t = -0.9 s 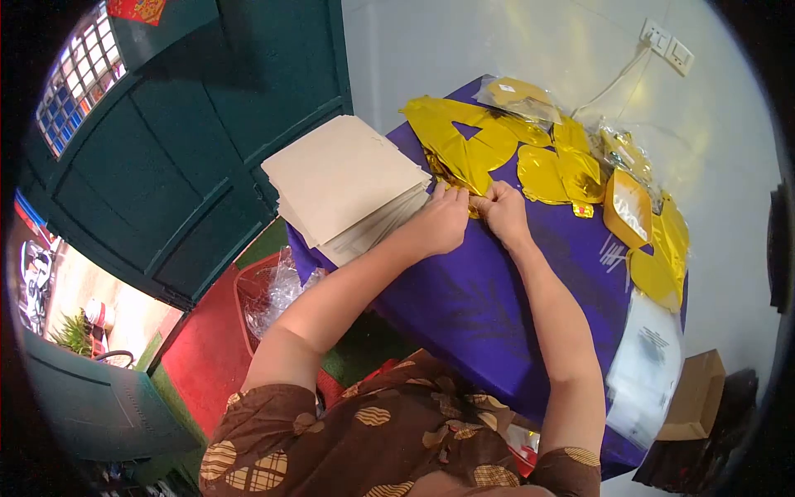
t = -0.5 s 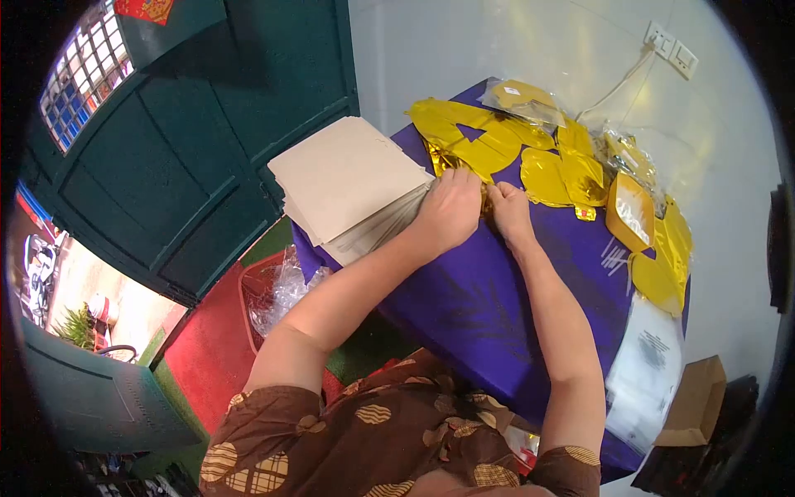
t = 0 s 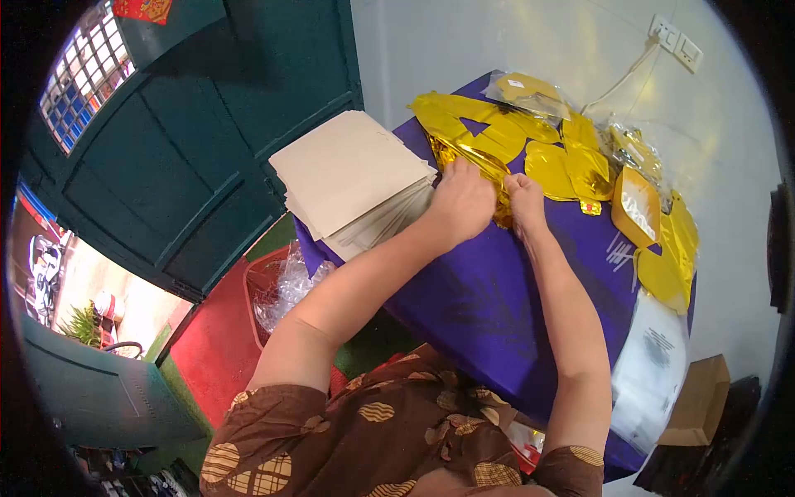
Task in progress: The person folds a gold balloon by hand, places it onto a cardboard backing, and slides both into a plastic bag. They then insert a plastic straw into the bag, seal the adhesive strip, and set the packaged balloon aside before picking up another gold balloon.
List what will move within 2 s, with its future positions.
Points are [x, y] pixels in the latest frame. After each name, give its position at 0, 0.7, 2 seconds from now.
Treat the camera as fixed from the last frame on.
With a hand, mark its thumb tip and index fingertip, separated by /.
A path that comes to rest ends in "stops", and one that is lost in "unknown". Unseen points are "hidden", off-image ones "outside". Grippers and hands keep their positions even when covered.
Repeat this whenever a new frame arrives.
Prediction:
gold foil letter A balloon: [470, 140] [481, 114] [567, 284]
left hand: [479, 200]/[473, 195] [480, 147]/[475, 144] [504, 112]/[500, 109]
right hand: [503, 178]/[502, 189] [524, 141]/[523, 134] [474, 402]/[487, 358]

